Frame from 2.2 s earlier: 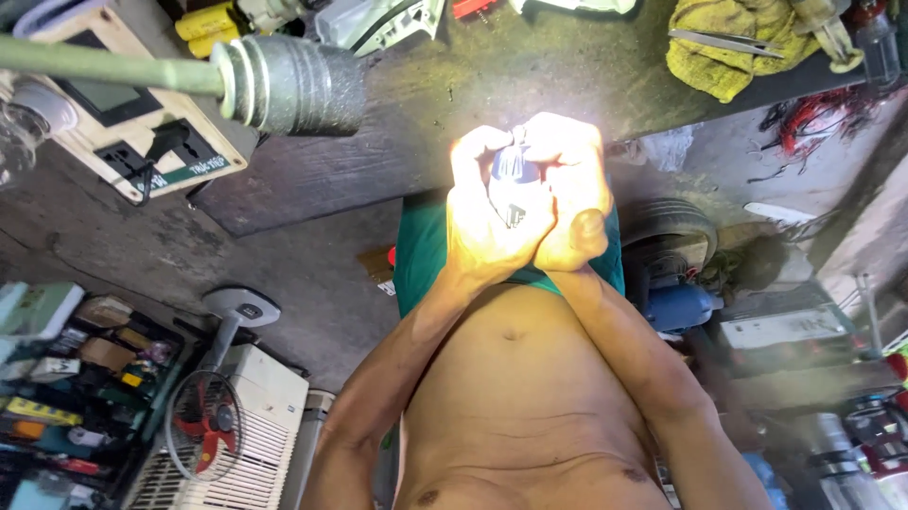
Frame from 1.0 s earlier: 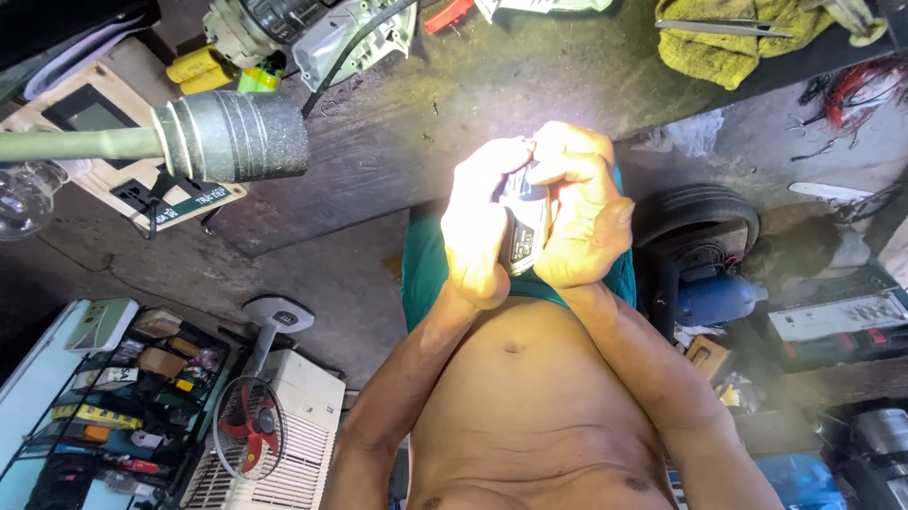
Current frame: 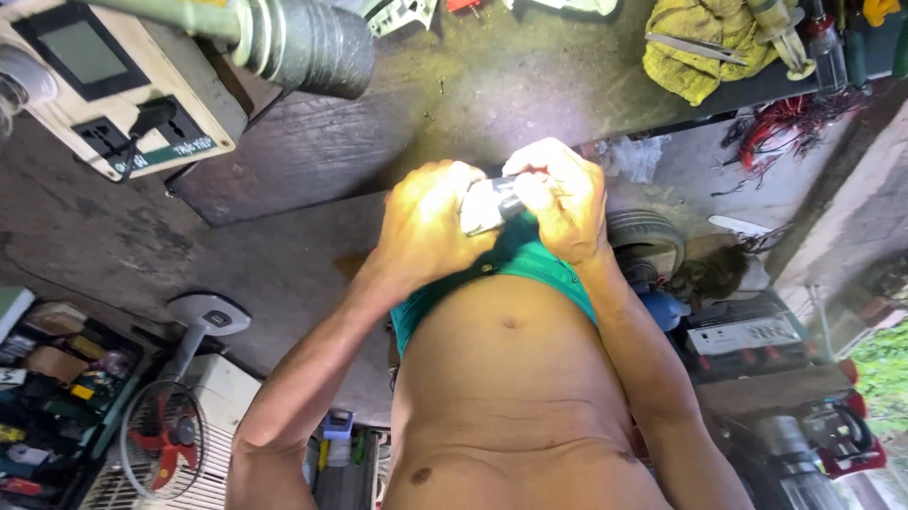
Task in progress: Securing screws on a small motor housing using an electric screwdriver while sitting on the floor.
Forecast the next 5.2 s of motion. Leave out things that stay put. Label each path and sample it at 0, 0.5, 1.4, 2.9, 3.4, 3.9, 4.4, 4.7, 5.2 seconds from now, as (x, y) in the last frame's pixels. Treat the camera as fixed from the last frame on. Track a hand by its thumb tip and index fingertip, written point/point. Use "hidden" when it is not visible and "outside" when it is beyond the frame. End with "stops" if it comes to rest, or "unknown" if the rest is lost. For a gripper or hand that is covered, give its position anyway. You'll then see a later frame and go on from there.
white electric screwdriver body with black nose and loose wires: (480, 207) (479, 220) (473, 218) (482, 204) (474, 215) (479, 225) (466, 213) (473, 210) (480, 208)
left hand: (498, 233)/(483, 181) (488, 230)/(469, 209) (458, 204)/(459, 203) (491, 218)/(471, 190) (491, 251)/(471, 220) (491, 260)/(473, 225) (471, 255)/(465, 218) (497, 246)/(483, 233) (501, 253)/(476, 220)
right hand: (516, 177)/(509, 173) (497, 178)/(504, 205) (482, 190)/(486, 211) (498, 167)/(494, 195) (491, 183)/(497, 203) (503, 189)/(509, 210) (489, 156)/(499, 218) (492, 184)/(488, 189) (492, 174)/(487, 179)

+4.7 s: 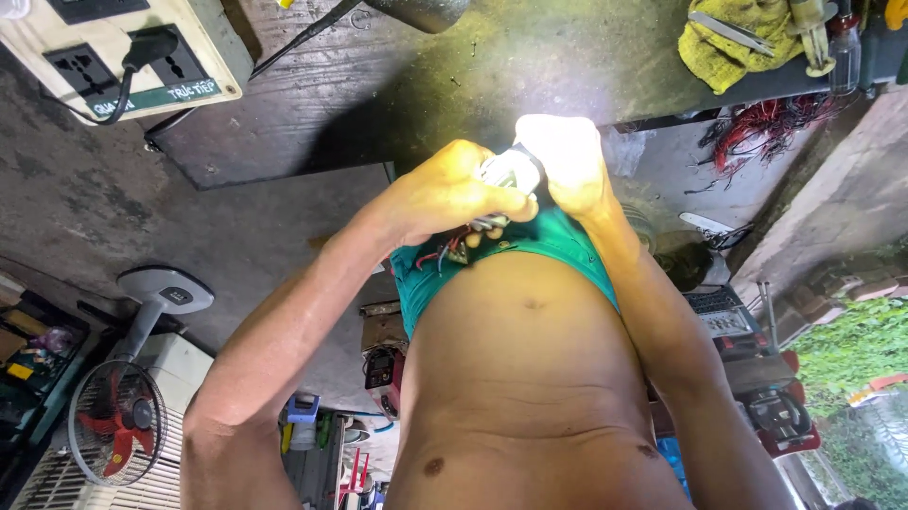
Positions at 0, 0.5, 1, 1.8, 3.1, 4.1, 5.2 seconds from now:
left hand: (538, 214)/(516, 202) (540, 223)/(505, 189) (520, 217)/(490, 181) (520, 219)/(495, 178) (538, 232)/(521, 218) (512, 227)/(478, 188) (534, 218)/(520, 170)
right hand: (528, 149)/(520, 156) (516, 143)/(508, 149) (509, 108)/(519, 176) (517, 128)/(517, 160) (541, 145)/(512, 151) (518, 128)/(528, 165) (582, 142)/(560, 129)

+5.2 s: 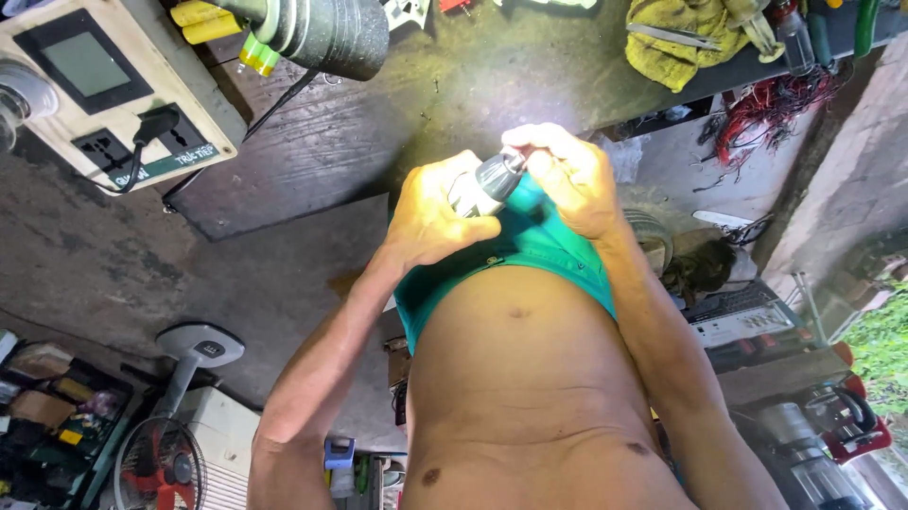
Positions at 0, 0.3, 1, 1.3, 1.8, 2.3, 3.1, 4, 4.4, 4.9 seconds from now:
white electric screwdriver body with black nose and loose wires: (482, 188) (481, 194) (472, 184) (474, 195) (476, 200) (470, 198) (478, 208) (482, 191) stops
left hand: (502, 228)/(484, 186) (491, 226)/(483, 170) (507, 203)/(480, 125) (507, 215)/(492, 141) (515, 231)/(495, 147) (506, 220)/(482, 150) (457, 196)/(493, 141) (521, 224)/(510, 162) (526, 221)/(510, 168) (520, 212)/(502, 166)
right hand: (526, 153)/(508, 144) (506, 193)/(511, 170) (464, 232)/(501, 133) (471, 222)/(508, 142) (471, 220)/(505, 152) (464, 231)/(495, 152) (470, 252)/(499, 148) (494, 202)/(525, 170) (494, 194)/(523, 177) (492, 183)/(517, 162)

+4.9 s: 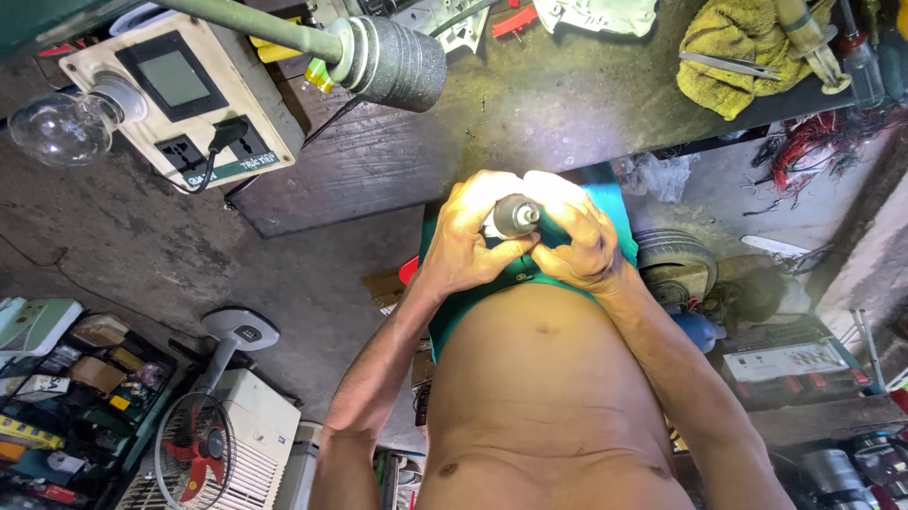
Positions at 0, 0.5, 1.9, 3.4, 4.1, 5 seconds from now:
white electric screwdriver body with black nose and loose wires: (512, 218) (483, 219) (503, 202) (531, 168) (536, 163) (517, 176)
left hand: (545, 239)/(531, 195) (496, 249)/(482, 199) (525, 240)/(499, 138) (538, 165)/(529, 151) (504, 137)/(524, 95) (478, 141)/(510, 126)
right hand: (520, 210)/(544, 194) (533, 200)/(522, 184) (546, 179)/(524, 156) (571, 182)/(542, 112) (576, 146)/(543, 98) (557, 139)/(525, 114)

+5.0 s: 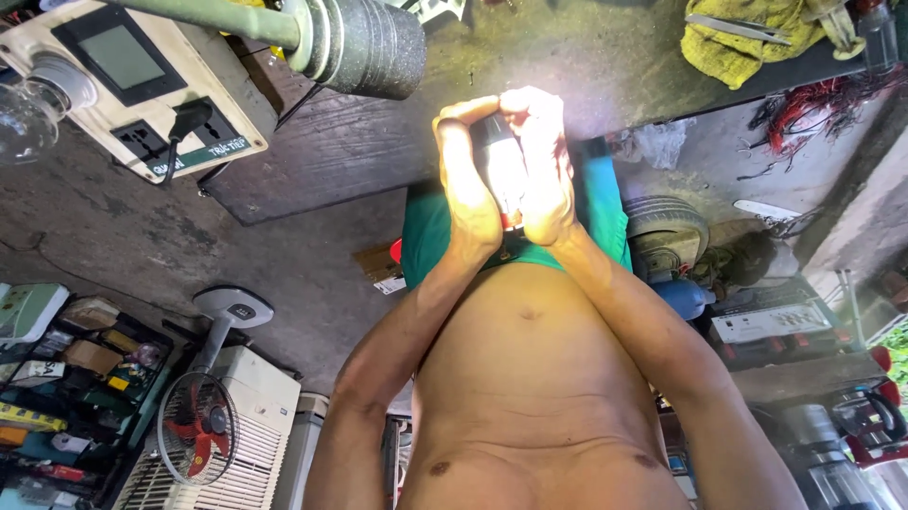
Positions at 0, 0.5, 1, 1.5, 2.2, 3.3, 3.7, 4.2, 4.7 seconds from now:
white electric screwdriver body with black nose and loose wires: (501, 167) (474, 181) (543, 156) (511, 179) (515, 209) (526, 211) (542, 217) (542, 209) (534, 211)
left hand: (458, 130)/(493, 113) (453, 99)/(508, 122) (479, 149)/(499, 136) (551, 218)/(514, 158) (547, 244)/(516, 196) (538, 230)/(513, 199) (557, 240)/(527, 211) (556, 228)/(524, 215) (557, 233)/(525, 197)
right hand: (544, 127)/(509, 98) (508, 179)/(505, 142) (504, 195)/(560, 133) (503, 220)/(529, 156) (505, 261)/(514, 184) (534, 221)/(547, 157) (603, 177)/(567, 176) (619, 157)/(566, 158) (608, 152)/(547, 176)

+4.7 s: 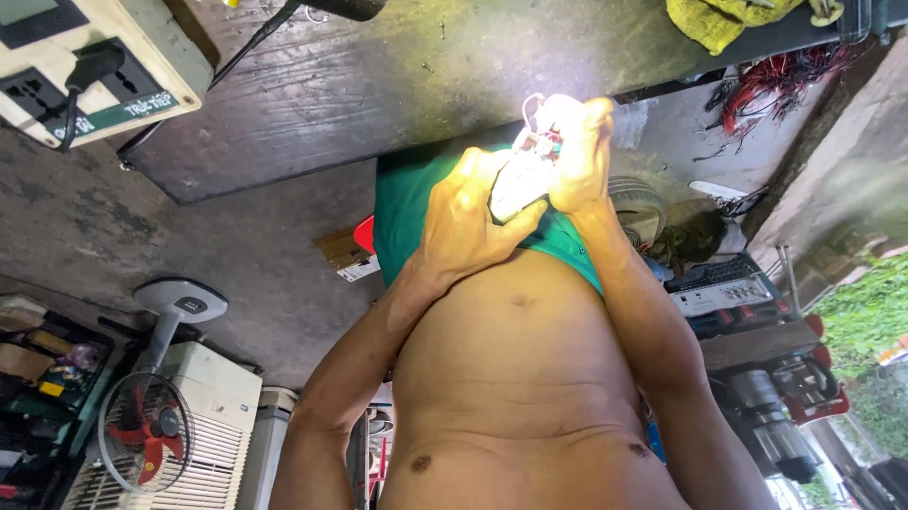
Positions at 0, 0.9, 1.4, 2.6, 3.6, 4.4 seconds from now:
white electric screwdriver body with black nose and loose wires: (522, 180) (502, 171) (469, 169) (463, 196) (393, 170) (434, 175)
left hand: (548, 204)/(513, 165) (499, 197)/(505, 158) (469, 207)/(462, 154) (496, 217)/(470, 164) (419, 195)/(394, 147) (450, 191)/(425, 137)
right hand: (603, 112)/(535, 142) (622, 83)/(535, 95) (586, 90)/(592, 71) (478, 184)/(490, 171) (759, 22)/outside outside

